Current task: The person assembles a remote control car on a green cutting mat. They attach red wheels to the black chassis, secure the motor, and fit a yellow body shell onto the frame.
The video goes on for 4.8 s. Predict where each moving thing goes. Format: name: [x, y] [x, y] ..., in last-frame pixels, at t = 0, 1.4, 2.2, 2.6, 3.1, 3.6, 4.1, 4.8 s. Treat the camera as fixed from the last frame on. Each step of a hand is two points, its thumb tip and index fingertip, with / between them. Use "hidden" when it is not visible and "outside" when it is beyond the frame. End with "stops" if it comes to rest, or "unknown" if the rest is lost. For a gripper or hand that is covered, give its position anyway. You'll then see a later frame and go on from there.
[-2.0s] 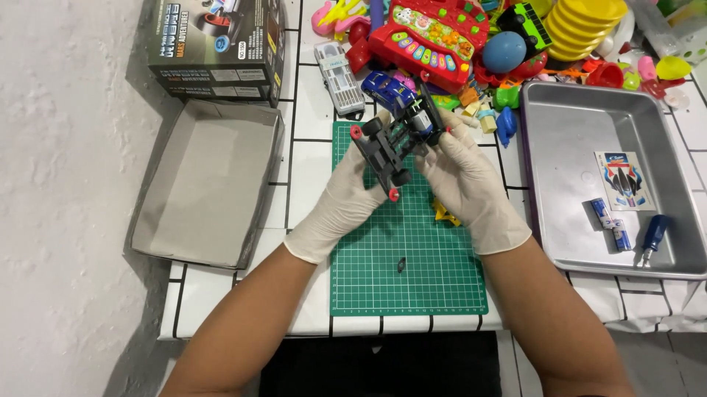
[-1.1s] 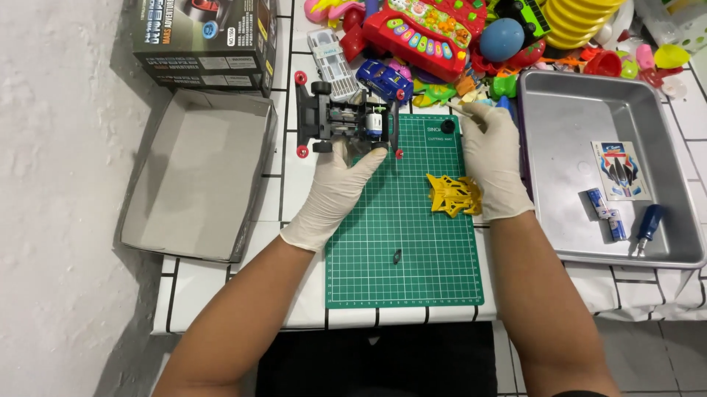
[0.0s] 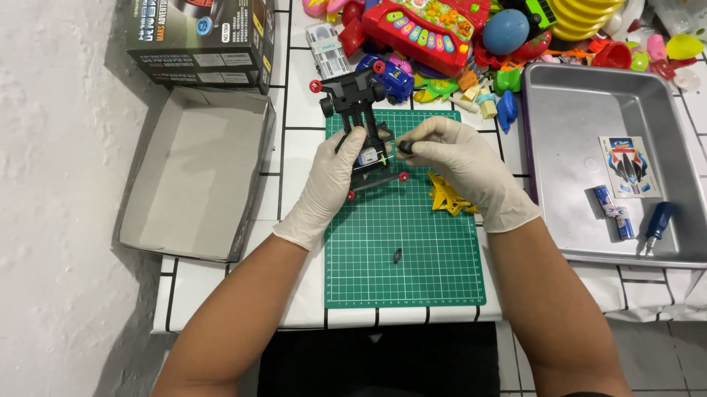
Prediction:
black toy car chassis with red rollers: [362, 130] [366, 131] [369, 132] [366, 133] [362, 133] [355, 130] [268, 90] [219, 93]
small black wheel: [405, 147] [400, 160] [399, 161] [403, 155] [397, 159] [393, 153] [328, 102] [278, 89]
left hand: [374, 126]/[386, 131] [377, 130]/[387, 133] [380, 131]/[390, 129] [378, 128]/[385, 140] [373, 133]/[377, 128] [367, 130]/[371, 122] [248, 89]/[271, 76] [191, 101]/[222, 75]
right hand: [408, 148]/[409, 137] [398, 162]/[393, 148] [397, 161]/[393, 150] [400, 156]/[396, 142] [411, 132]/[393, 126] [414, 147]/[399, 131] [353, 167]/[354, 157] [291, 130]/[284, 120]

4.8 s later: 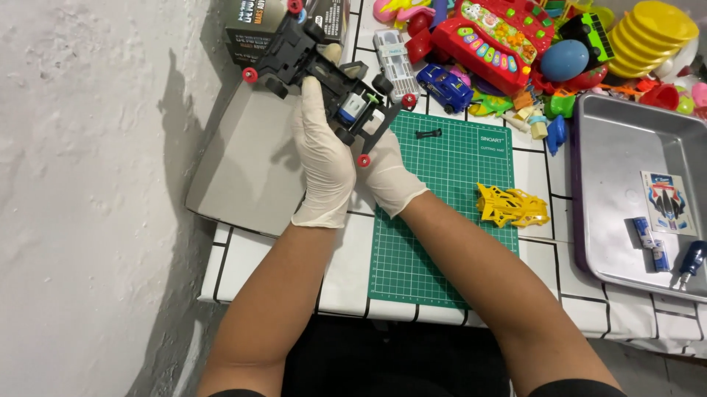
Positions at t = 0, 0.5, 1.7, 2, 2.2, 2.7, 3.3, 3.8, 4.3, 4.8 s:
black toy car chassis with red rollers: [329, 81] [384, 111] [469, 172] [465, 173] [467, 174] [464, 175] [467, 175] [468, 172] [477, 169] [474, 170]
small black wheel: [382, 85] [431, 135] [483, 195] [479, 197] [481, 198] [475, 197] stops
left hand: [308, 84]/[332, 65] [365, 97]/[380, 90] [461, 169]/[479, 167] [454, 170]/[471, 163] [455, 173]/[473, 164] [449, 178]/[463, 169] [455, 180]/[467, 169] [458, 177]/[469, 169] [471, 170]/[473, 183] [468, 173]/[473, 181]
right hand: [355, 126]/[351, 116] [437, 103]/[438, 92] [523, 127]/[525, 126] [521, 128]/[523, 127] [520, 126]/[523, 127] [519, 126]/[523, 126] [518, 125]/[524, 131] [513, 126]/[519, 131] [515, 128]/[517, 133] [519, 127]/[513, 143]

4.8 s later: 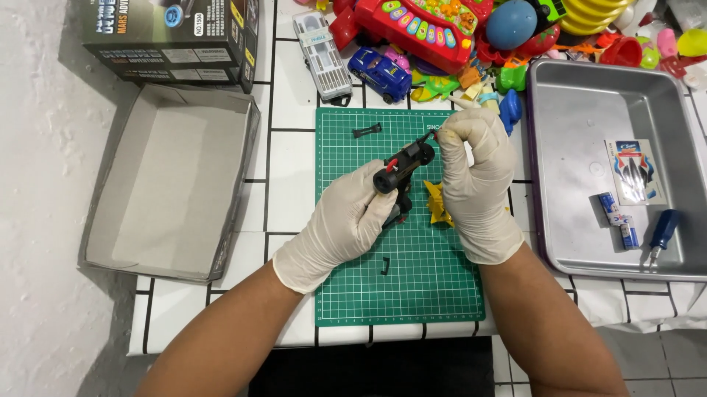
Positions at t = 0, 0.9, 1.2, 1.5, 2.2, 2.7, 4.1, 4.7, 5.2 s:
black toy car chassis with red rollers: [401, 179] [326, 137] [324, 136] [324, 135] [336, 142] [390, 179] [401, 182] stops
small black wheel: [405, 204] [366, 158] [365, 157] [363, 157] [377, 169] [414, 207] [413, 203] stops
left hand: [393, 185]/[404, 190] [331, 120]/[359, 132] [323, 121]/[353, 133] [320, 121]/[351, 132] [340, 127]/[367, 139] [376, 179]/[401, 176] [390, 193]/[399, 194] [394, 200]/[412, 176] [389, 191]/[395, 199]
right hand: [445, 123]/[441, 142] [407, 199]/[403, 196] [401, 210]/[408, 205] [412, 210]/[413, 203] [400, 207]/[404, 203] [450, 133]/[460, 138] [449, 133]/[457, 139] [452, 137]/[456, 135] [441, 137]/[455, 137]

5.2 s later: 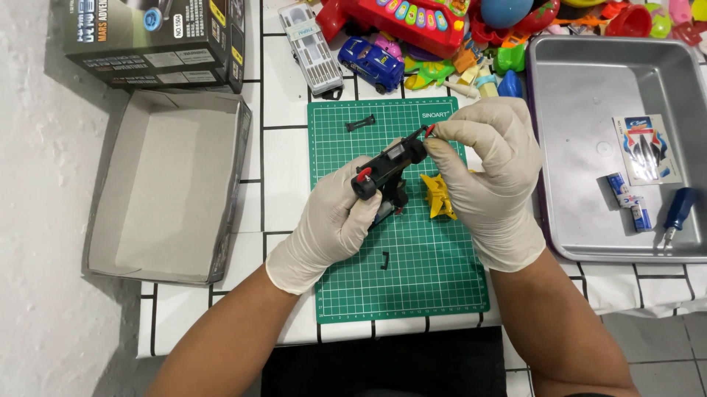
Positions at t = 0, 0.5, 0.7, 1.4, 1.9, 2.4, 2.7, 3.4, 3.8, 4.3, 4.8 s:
black toy car chassis with red rollers: [388, 176] [378, 168] [334, 145] [319, 143] [375, 173] [386, 183] [387, 182] [390, 184] [393, 186] [393, 186] [388, 182]
small black wheel: [400, 197] [393, 190] [369, 167] [360, 166] [405, 205] [413, 212] [412, 212] [406, 202] stops
tiny metal screw: [429, 135] [396, 146] [385, 150] [407, 137] [426, 125] [433, 131] [432, 131] [433, 136] [433, 135] stops
left hand: [376, 188]/[384, 195] [367, 181]/[376, 186] [320, 150]/[350, 143] [316, 141]/[343, 137] [366, 175]/[397, 172] [381, 181]/[413, 168] [380, 182]/[411, 169] [388, 194]/[407, 154] [392, 203]/[409, 149] [392, 201]/[406, 148] [382, 197]/[400, 155]
right hand: [427, 129]/[442, 127] [438, 126]/[446, 119] [412, 147]/[413, 146] [387, 152]/[384, 146] [422, 119]/[431, 118] [428, 124]/[437, 125] [428, 122]/[437, 125] [429, 124]/[437, 130] [429, 126]/[439, 130] [430, 125]/[437, 129] [426, 128]/[437, 121]

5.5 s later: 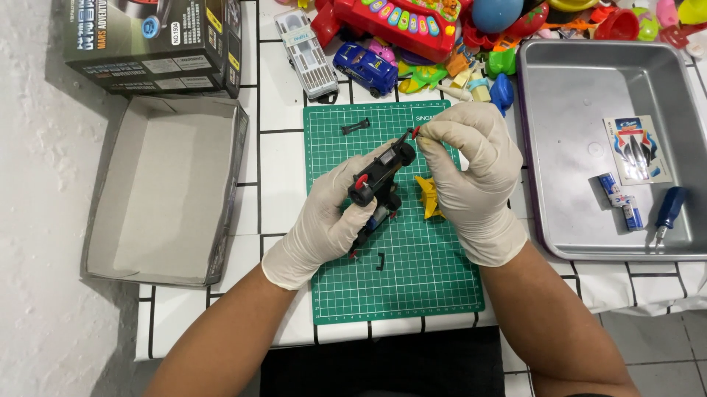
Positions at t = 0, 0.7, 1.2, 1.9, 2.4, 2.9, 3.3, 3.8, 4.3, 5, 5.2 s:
black toy car chassis with red rollers: [379, 185] [382, 184] [391, 178] [304, 142] [300, 144] [329, 149] [345, 155] [343, 154] [348, 159] [356, 165] [356, 164]
small black wheel: [393, 202] [392, 200] [371, 182] [345, 158] [341, 158] [366, 173] [378, 183] [374, 186] [378, 191] [385, 198] [385, 199]
black plastic bar clip: [356, 127] [356, 127] [356, 127] [356, 127] [371, 129] [385, 130] [372, 158] [360, 168] [371, 154] [346, 157] [348, 157]
left hand: [371, 197]/[388, 166] [379, 197]/[393, 149] [384, 199]/[395, 141] [296, 134]/[318, 120] [291, 124]/[311, 125] [312, 130]/[332, 126] [325, 125]/[356, 126] [318, 126]/[347, 127] [329, 133]/[355, 131] [342, 140]/[369, 139] [347, 145]/[370, 141]
right hand: [420, 125]/[426, 130] [420, 127]/[421, 131] [418, 131]/[416, 135] [406, 128]/[407, 123] [377, 148]/[356, 138] [401, 128]/[386, 118] [390, 154]/[374, 148] [375, 174]/[365, 157] [383, 165]/[375, 143] [367, 163]/[356, 151] [370, 161]/[357, 150]

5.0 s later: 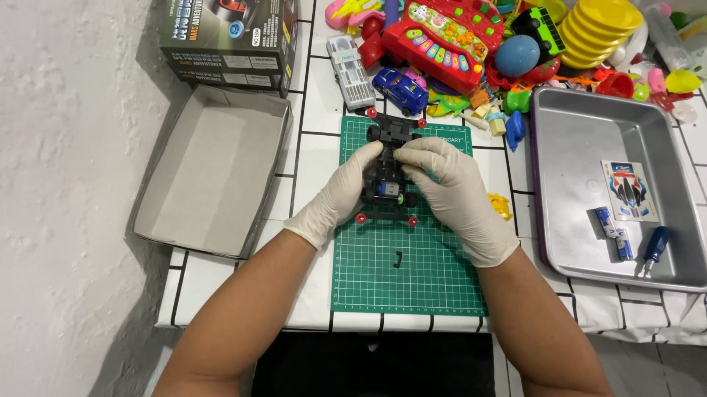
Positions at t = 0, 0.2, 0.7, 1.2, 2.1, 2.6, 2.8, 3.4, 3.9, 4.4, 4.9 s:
black toy car chassis with red rollers: [389, 168] [389, 167] [390, 167] [389, 164] [392, 169] [391, 166] [395, 171] [405, 175] [398, 188] [397, 193] [399, 195]
small black wheel: [411, 200] [411, 201] [411, 199] [412, 195] [415, 202] [415, 196] [417, 200] [427, 204] [421, 214] stops
left hand: [381, 144]/[403, 147] [385, 149]/[403, 149] [386, 149]/[402, 146] [398, 156]/[408, 144] [406, 167]/[418, 159] [395, 153]/[407, 146] [403, 155]/[414, 147] [372, 144]/[377, 121] [382, 148]/[388, 137] [394, 172]/[396, 149] [396, 175]/[397, 149]
right hand: [402, 165]/[396, 153] [405, 164]/[396, 153] [408, 164]/[396, 155] [419, 148]/[413, 146] [402, 159]/[403, 159] [420, 155]/[422, 137] [401, 168]/[401, 149] [409, 168]/[409, 157] [404, 182]/[408, 173] [402, 187]/[404, 179] [453, 152]/[447, 139]

